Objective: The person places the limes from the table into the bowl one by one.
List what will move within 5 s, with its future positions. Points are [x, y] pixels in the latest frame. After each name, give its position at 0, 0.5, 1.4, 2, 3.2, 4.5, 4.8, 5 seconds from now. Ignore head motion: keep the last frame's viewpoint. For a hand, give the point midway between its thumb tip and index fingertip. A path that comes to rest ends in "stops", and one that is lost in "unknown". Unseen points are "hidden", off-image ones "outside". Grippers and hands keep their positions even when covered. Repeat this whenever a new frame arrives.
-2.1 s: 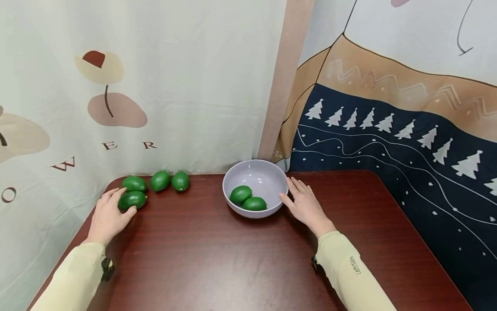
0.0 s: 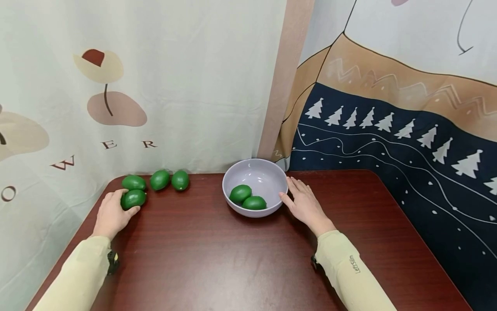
green lime: [134, 200] [135, 201] [142, 201] [150, 200] [165, 197] [182, 192] [187, 191] [192, 189]
left hand: [124, 200] [125, 202] [134, 201] [143, 200] [158, 198] [176, 192] [181, 191] [185, 190]

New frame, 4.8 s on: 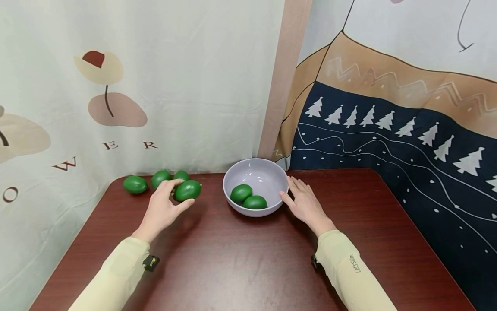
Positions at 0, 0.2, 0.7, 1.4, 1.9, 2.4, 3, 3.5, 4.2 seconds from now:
green lime: [187, 191] [192, 189] [205, 185] [215, 182] [223, 180] [229, 177] [235, 176] [238, 174] [242, 174]
left hand: [181, 191] [186, 190] [199, 186] [210, 182] [218, 181] [224, 178] [230, 176] [232, 174] [238, 173]

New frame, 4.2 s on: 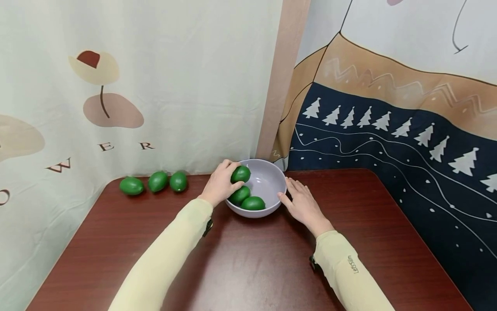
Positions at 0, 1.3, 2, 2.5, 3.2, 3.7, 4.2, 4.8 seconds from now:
left hand: [236, 174] [240, 176] [239, 178] [239, 179] [237, 178] [235, 176] [230, 176] [218, 178]

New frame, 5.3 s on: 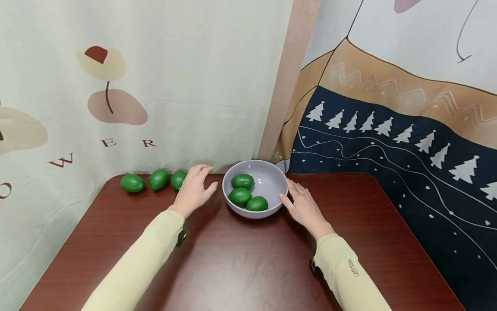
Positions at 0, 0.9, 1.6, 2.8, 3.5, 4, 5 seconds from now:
green lime: [179, 180] [179, 180] [179, 180] [181, 180] [187, 182] [191, 184] [198, 191]
left hand: [207, 176] [188, 175] [180, 177] [179, 180] [181, 181] [185, 185] [191, 192]

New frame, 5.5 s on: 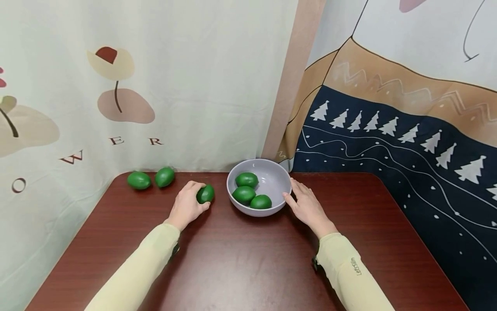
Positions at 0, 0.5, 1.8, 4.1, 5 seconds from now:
green lime: [205, 194] [207, 198] [213, 184] [247, 184] [255, 182]
left hand: [200, 195] [202, 198] [207, 184] [242, 185] [250, 183]

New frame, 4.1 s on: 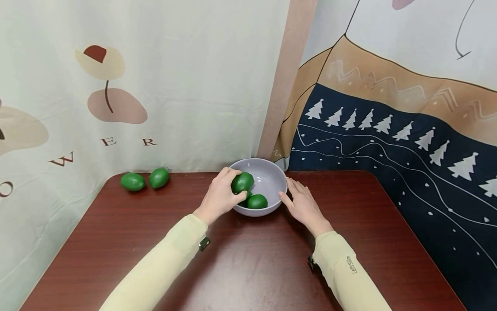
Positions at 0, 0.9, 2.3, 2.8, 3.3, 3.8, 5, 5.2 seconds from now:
green lime: [242, 184] [251, 182] [259, 181] [260, 183] stops
left hand: [237, 185] [245, 182] [253, 181] [255, 182] [255, 184] [255, 184] [247, 185] [242, 186]

